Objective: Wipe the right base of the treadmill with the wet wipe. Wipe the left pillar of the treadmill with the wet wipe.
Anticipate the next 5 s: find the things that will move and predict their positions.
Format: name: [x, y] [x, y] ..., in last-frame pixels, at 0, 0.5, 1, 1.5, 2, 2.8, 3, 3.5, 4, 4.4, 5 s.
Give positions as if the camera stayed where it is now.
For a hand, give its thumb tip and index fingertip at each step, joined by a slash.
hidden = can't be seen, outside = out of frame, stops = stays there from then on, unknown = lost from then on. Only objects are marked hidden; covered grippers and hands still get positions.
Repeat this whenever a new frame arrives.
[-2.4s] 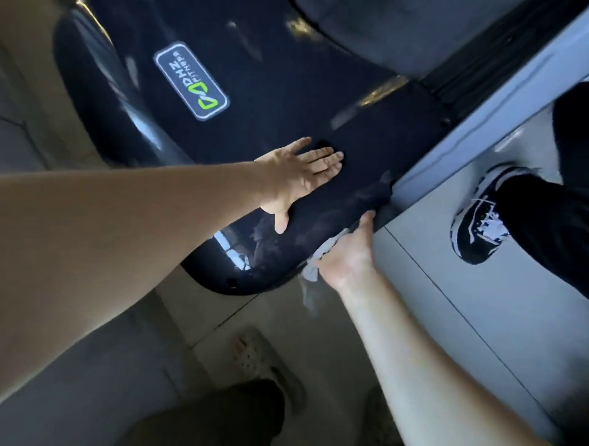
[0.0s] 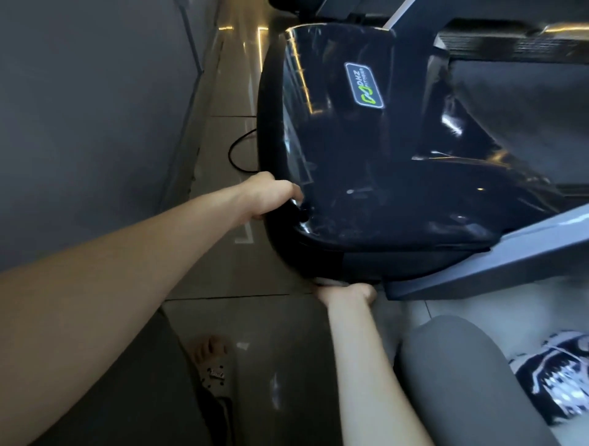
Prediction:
white wet wipe: hidden [373, 289] [403, 260] [490, 240] [417, 280] [402, 288] [441, 281] [503, 250] [555, 229] outside outside
left hand: [303, 195]/[285, 198] [345, 241]/[329, 147] [361, 259]/[374, 191] [365, 257]/[378, 191] [374, 252]/[384, 188] [382, 248]/[385, 190] [394, 250]/[388, 192] [401, 259]/[391, 196] [434, 250]/[420, 204] outside outside

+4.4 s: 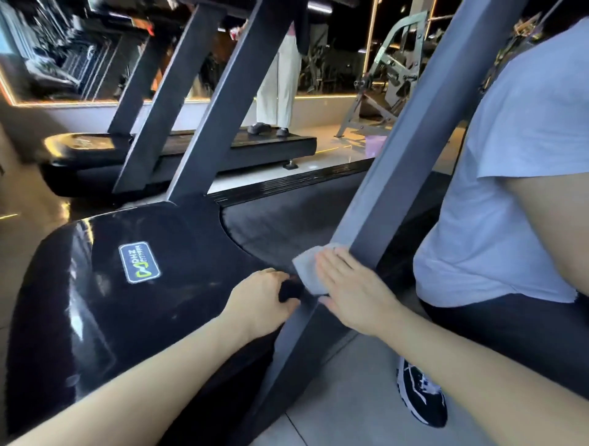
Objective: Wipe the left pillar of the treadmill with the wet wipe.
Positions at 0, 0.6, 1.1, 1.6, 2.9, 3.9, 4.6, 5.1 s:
white wet wipe: [314, 267] [336, 244] [382, 171] [439, 66] outside outside outside outside
left hand: [298, 297]/[291, 288] [337, 275]/[325, 276] [368, 169]/[360, 175] [413, 79]/[417, 86] outside outside outside outside
right hand: [322, 294]/[326, 255] [348, 266]/[343, 230] [387, 190]/[387, 162] [446, 89]/[437, 66] outside outside outside outside

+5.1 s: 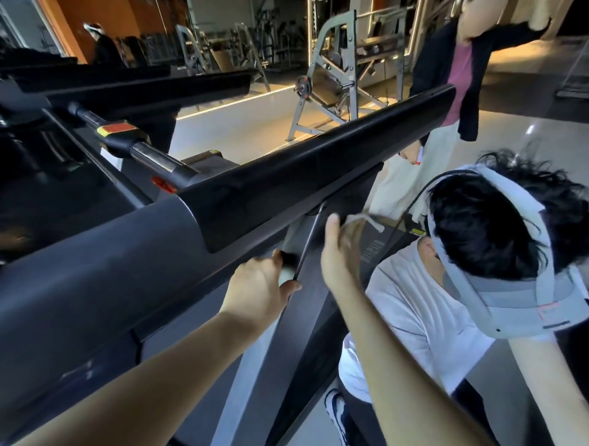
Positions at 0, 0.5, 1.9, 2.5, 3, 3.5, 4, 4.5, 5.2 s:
white wet wipe: [362, 223] [329, 229] [283, 339] [290, 296] [306, 335] [298, 381] [275, 379] [262, 406] [262, 418]
left hand: [300, 275]/[282, 265] [286, 294]/[275, 251] [254, 322]/[267, 303] [245, 326]/[263, 289] [263, 331]/[263, 292] [251, 345]/[254, 303] [228, 396]/[245, 356] [223, 398]/[242, 390] outside
right hand: [332, 214]/[357, 218] [337, 229]/[334, 233] [283, 351]/[278, 344] [296, 297]/[289, 295] [295, 335]/[300, 322] [291, 363]/[300, 350] [246, 387]/[276, 361] [230, 415]/[263, 389] [228, 436]/[259, 397]

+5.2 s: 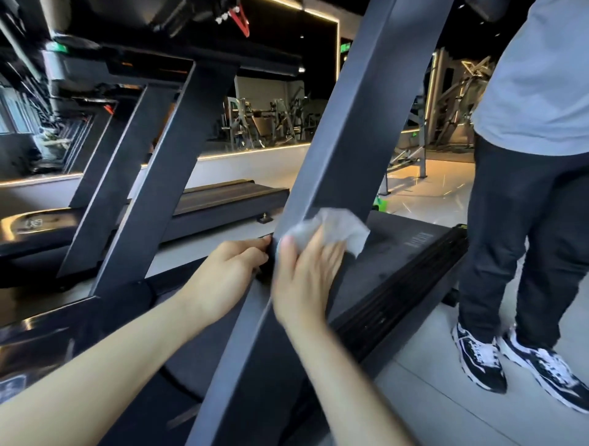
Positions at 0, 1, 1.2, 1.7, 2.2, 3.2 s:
white wet wipe: [331, 232] [296, 359] [337, 277] [286, 340] [268, 350] [322, 292]
left hand: [263, 260]/[293, 251] [262, 276]/[272, 244] [259, 286]/[271, 244] [242, 309]/[256, 278] [223, 323]/[245, 292] [220, 352]/[239, 309]
right hand: [286, 238]/[324, 219] [276, 356]/[311, 338] [309, 276]/[343, 262] [268, 332]/[285, 334] [271, 345]/[271, 339] [318, 300]/[319, 284]

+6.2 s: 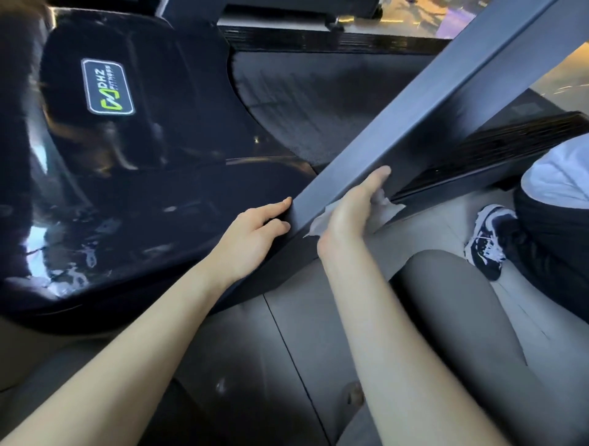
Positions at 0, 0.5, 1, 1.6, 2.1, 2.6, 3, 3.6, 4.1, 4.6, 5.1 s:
white wet wipe: hidden hidden [304, 254] [303, 254] [290, 261] [242, 316] [264, 294] [259, 251] [296, 203] [338, 149] [371, 192]
left hand: [283, 224]/[292, 198] [277, 226]/[289, 199] [267, 236]/[283, 210] [252, 224]/[270, 224] [214, 236]/[231, 230] [225, 328]/[228, 335] [246, 299]/[251, 303] [295, 239]/[288, 247] [312, 164]/[306, 213] [362, 200]/[343, 146] [360, 213]/[377, 205]

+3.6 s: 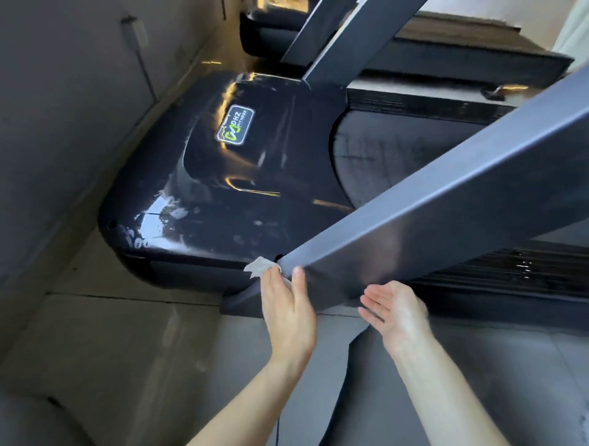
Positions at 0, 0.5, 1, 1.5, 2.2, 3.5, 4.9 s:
white wet wipe: [262, 268] [301, 239] [349, 204] [361, 253] [452, 265] [507, 267] [484, 241]
left hand: [292, 270]/[294, 278] [325, 210]/[317, 253] [357, 259]/[355, 203] [343, 269]/[363, 268] [424, 211]/[416, 171] [420, 220]/[380, 197] [394, 251]/[358, 215]
right hand: [381, 294]/[368, 290] [414, 239]/[419, 261] [413, 238]/[417, 251] [348, 254]/[344, 244] [468, 256]/[436, 251] [503, 293]/[498, 274] [464, 255]/[482, 243]

